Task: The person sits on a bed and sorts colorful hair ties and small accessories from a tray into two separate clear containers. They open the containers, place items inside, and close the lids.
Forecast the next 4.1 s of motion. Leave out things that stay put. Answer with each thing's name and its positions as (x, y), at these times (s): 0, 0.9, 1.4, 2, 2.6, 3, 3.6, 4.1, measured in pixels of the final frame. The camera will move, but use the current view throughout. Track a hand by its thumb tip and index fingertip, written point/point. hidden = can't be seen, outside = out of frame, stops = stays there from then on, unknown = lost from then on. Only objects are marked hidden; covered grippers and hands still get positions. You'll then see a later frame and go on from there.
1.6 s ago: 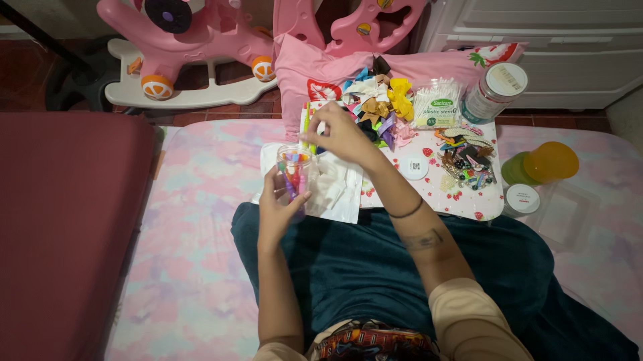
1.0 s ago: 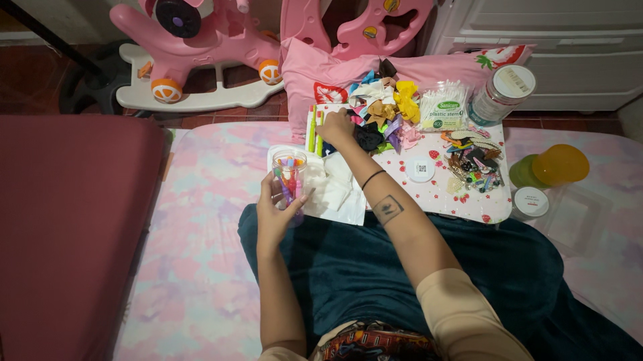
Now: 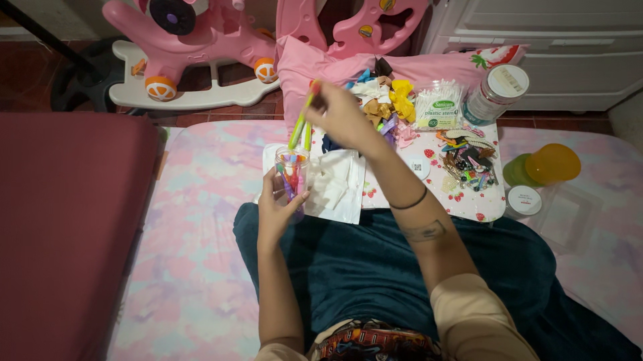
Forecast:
clear jar of colorful toothbrushes: (292, 178) (280, 186) (275, 176) (299, 168) (295, 179) (309, 171) (360, 184) (373, 254)
lime green toothbrush: (302, 118) (279, 178) hidden hidden hidden hidden hidden hidden
lime green toothbrush: (308, 132) (308, 132) (316, 121) (311, 137) (298, 172) (322, 178) (358, 187) hidden
white lid with QR code: (418, 167) (418, 167) (418, 167) (418, 167) (418, 167) (411, 157) (400, 142) (399, 209)
left hand: (307, 192)/(280, 168) (300, 198)/(270, 172) (298, 188)/(264, 165) (315, 184)/(280, 155) (312, 190)/(289, 161) (329, 187)/(299, 160) (367, 203)/(351, 166) (367, 244)/(384, 215)
right hand: (305, 112)/(309, 102) (305, 109)/(315, 107) (309, 121)/(319, 116) (309, 126)/(313, 118) (367, 133)/(372, 124) (396, 169)/(404, 149) (397, 155)/(391, 134) (395, 225)/(366, 218)

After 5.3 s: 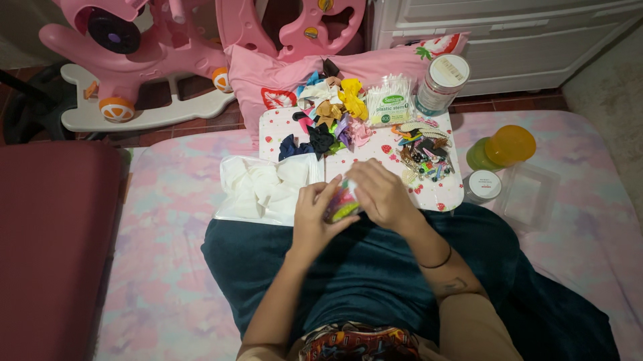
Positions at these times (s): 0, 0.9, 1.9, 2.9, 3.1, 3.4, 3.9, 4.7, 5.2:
clear jar of colorful toothbrushes: (344, 201) (350, 170) (259, 98) (262, 103) stops
white lid with QR code: (356, 187) (366, 161) (249, 82) stops
clear jar with teal label: (478, 191) (478, 191) (478, 191) (377, 187) (365, 189) (352, 193) (345, 247) (331, 230) (343, 230)
white lid with red text: (484, 183) (484, 183) (484, 183) (412, 181) (397, 181) (382, 185) (366, 246) (363, 185) (357, 186)
left hand: (356, 219)/(339, 176) (354, 186)/(343, 153) (279, 103)/(240, 86) (384, 219)/(346, 168) (367, 218)/(335, 173) (338, 204)/(324, 179) (340, 217)/(363, 241) (320, 214)/(348, 220) (307, 219)/(344, 211)
right hand: (353, 185)/(344, 172) (385, 178)/(383, 152) (486, 161)/(510, 149) (426, 181)/(407, 153) (407, 174)/(391, 154) (382, 184)/(376, 160) (369, 273)/(350, 250) (363, 205)/(350, 177) (323, 153)/(306, 144)

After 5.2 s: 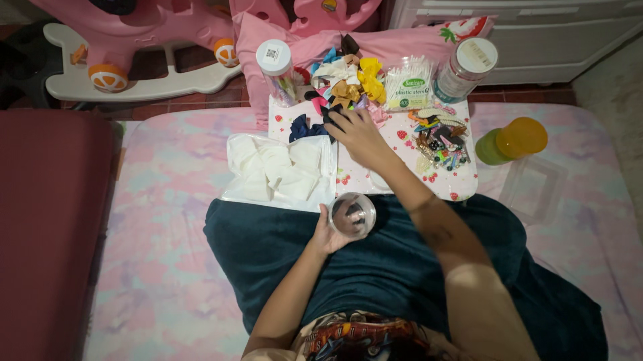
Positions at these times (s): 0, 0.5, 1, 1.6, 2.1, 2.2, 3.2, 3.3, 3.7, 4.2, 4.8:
clear jar with teal label: (352, 217) (347, 197) (350, 195) (350, 206) stops
black hair bow: (332, 117) (337, 97) (359, 150) (351, 203) (353, 205) (353, 204) hidden hidden hidden hidden hidden
navy hair bow: (305, 128) (305, 128) (305, 128) (305, 128) (300, 124) (304, 121) (350, 205) stops
left hand: (319, 204)/(356, 198) (338, 189)/(369, 186) (334, 185)/(367, 186) (336, 189)/(371, 195) stops
right hand: (345, 137)/(328, 127) (344, 96)/(339, 86) (386, 137)/(369, 129) (307, 128)/(302, 119) (318, 125)/(303, 122) (318, 125)/(310, 116) (363, 200)/(347, 194) (361, 198)/(345, 191) (355, 116)/(344, 91) (366, 83)/(362, 63) (398, 75)/(395, 64)

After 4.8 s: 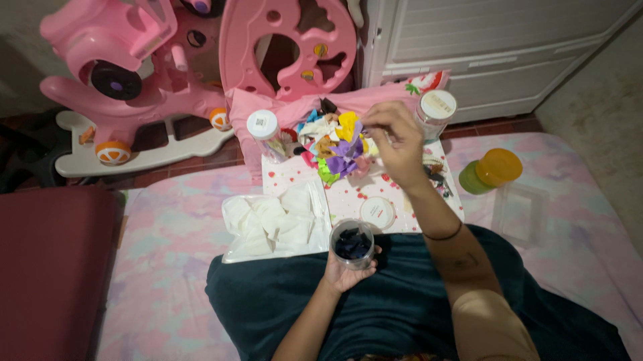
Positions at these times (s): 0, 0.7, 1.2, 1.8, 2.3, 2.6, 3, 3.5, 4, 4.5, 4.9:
clear jar with teal label: (353, 244) (353, 246) (355, 248) (356, 246) (356, 247) (356, 246) (355, 249) (360, 247) (360, 249) (363, 256) (360, 255)
purple hair bow: (346, 153) (351, 240) (353, 244) (355, 246) (354, 246) (353, 245) hidden hidden hidden hidden hidden
light pink hair bow: (363, 166) (363, 166) (363, 166) (352, 158) (364, 166) (357, 212) (357, 231) (357, 244) (357, 244) (362, 245) (366, 245)
yellow hair bow: (348, 126) (348, 126) (348, 126) (348, 126) (348, 126) (348, 126) (348, 126) (342, 126) (356, 135) (360, 242) (358, 246)
right hand: (370, 129)/(366, 121) (357, 234)/(347, 229) (358, 258)/(350, 253) (352, 178)/(344, 161) (369, 172)/(366, 171) (369, 226)/(363, 220) (352, 261)/(346, 260) (347, 147)/(342, 124) (365, 144)/(362, 131) (365, 264)/(357, 256) (363, 265)/(357, 261)

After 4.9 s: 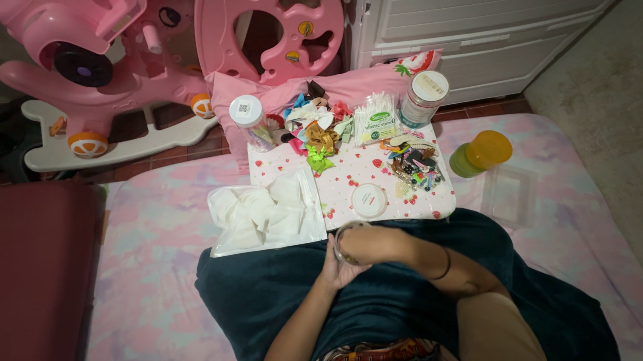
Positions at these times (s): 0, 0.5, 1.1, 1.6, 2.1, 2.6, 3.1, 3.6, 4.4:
tan hair bow: (321, 138) (315, 133) (337, 152) (350, 207) (359, 244) stops
lime green hair bow: (320, 159) (320, 159) (320, 159) (320, 159) (320, 159) (318, 151) (344, 141) (368, 183) (338, 238)
right hand: (356, 256)/(351, 252) (318, 144)/(317, 131) (353, 152)/(349, 145) (353, 257)/(352, 252) (337, 184)/(334, 173) (324, 160)/(318, 146) (355, 137)/(347, 124) (375, 160)/(372, 155) (366, 226)/(354, 223)

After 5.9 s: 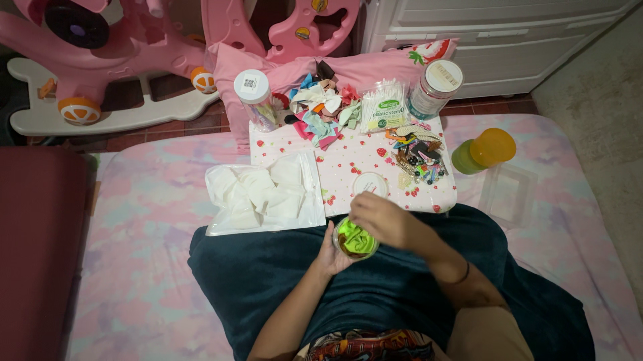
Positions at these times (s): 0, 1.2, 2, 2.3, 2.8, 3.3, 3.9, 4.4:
lime green hair bow: (357, 238) (356, 233) (356, 231) (357, 231) (351, 230) (348, 226) (340, 229) (342, 229)
bright pink hair bow: (327, 141) (332, 134) (351, 109) (375, 121) (367, 207) (357, 233) stops
pale blue hair bow: (318, 125) (318, 125) (318, 125) (318, 125) (318, 125) (318, 125) (318, 125) (332, 168)
right hand: (355, 227)/(351, 219) (339, 134)/(333, 127) (391, 89)/(368, 98) (400, 80)/(370, 94) (363, 173)/(359, 189) (365, 250)/(355, 237) (355, 196)/(349, 190) (338, 169)/(331, 158)

